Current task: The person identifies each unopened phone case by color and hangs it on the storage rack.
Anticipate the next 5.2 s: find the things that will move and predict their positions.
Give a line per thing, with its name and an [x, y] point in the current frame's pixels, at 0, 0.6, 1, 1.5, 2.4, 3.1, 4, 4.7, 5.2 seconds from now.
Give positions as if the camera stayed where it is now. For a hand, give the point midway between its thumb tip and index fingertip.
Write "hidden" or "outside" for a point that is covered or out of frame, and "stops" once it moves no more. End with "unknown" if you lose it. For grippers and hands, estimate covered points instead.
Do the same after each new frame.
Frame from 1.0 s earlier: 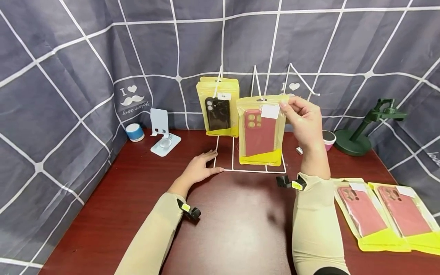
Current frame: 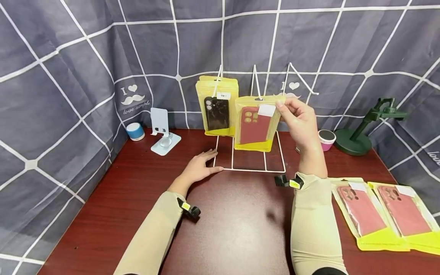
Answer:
pink phone case in yellow bag: [256, 125] [259, 125] [257, 124] [264, 115] [260, 110] [251, 111] stops
pink phone case in yellow bag: [363, 212] [363, 212] [363, 212] [363, 212] [363, 212] [363, 212] [363, 212] [348, 211] [323, 189]
right hand: [278, 106] [270, 110] [259, 126] [267, 114] [268, 114] [279, 105] [305, 133] [345, 188] [328, 171]

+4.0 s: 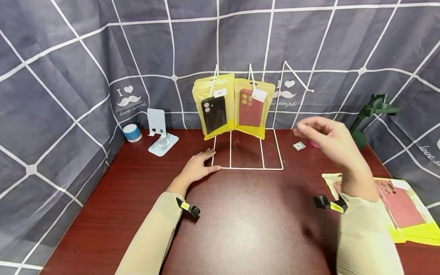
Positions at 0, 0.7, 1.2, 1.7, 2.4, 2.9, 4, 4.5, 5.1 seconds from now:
pink phone case in yellow bag: [337, 186] [344, 205] [319, 185] [323, 185] [321, 178] [320, 173] [297, 165] [296, 157] [269, 130]
right hand: [301, 129] [341, 183] [324, 167] [322, 169] [326, 160] [330, 156] [310, 148] [313, 142] [283, 111]

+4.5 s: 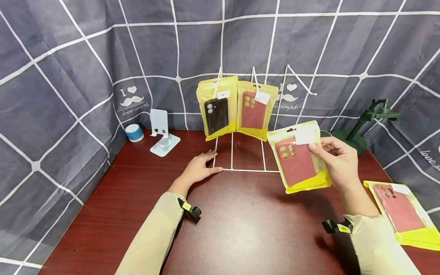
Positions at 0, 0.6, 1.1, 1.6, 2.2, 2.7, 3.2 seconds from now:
pink phone case in yellow bag: [299, 159] [272, 131] [268, 129] [256, 121] [255, 112] stops
right hand: [315, 145] [287, 113] [282, 113] [275, 113] [274, 107] [284, 103] [294, 102]

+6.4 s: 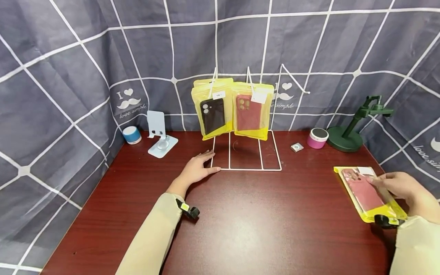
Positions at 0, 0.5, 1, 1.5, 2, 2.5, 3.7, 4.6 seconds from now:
pink phone case in yellow bag: hidden hidden [356, 175] [332, 153] [300, 136] [260, 120] [260, 119] hidden

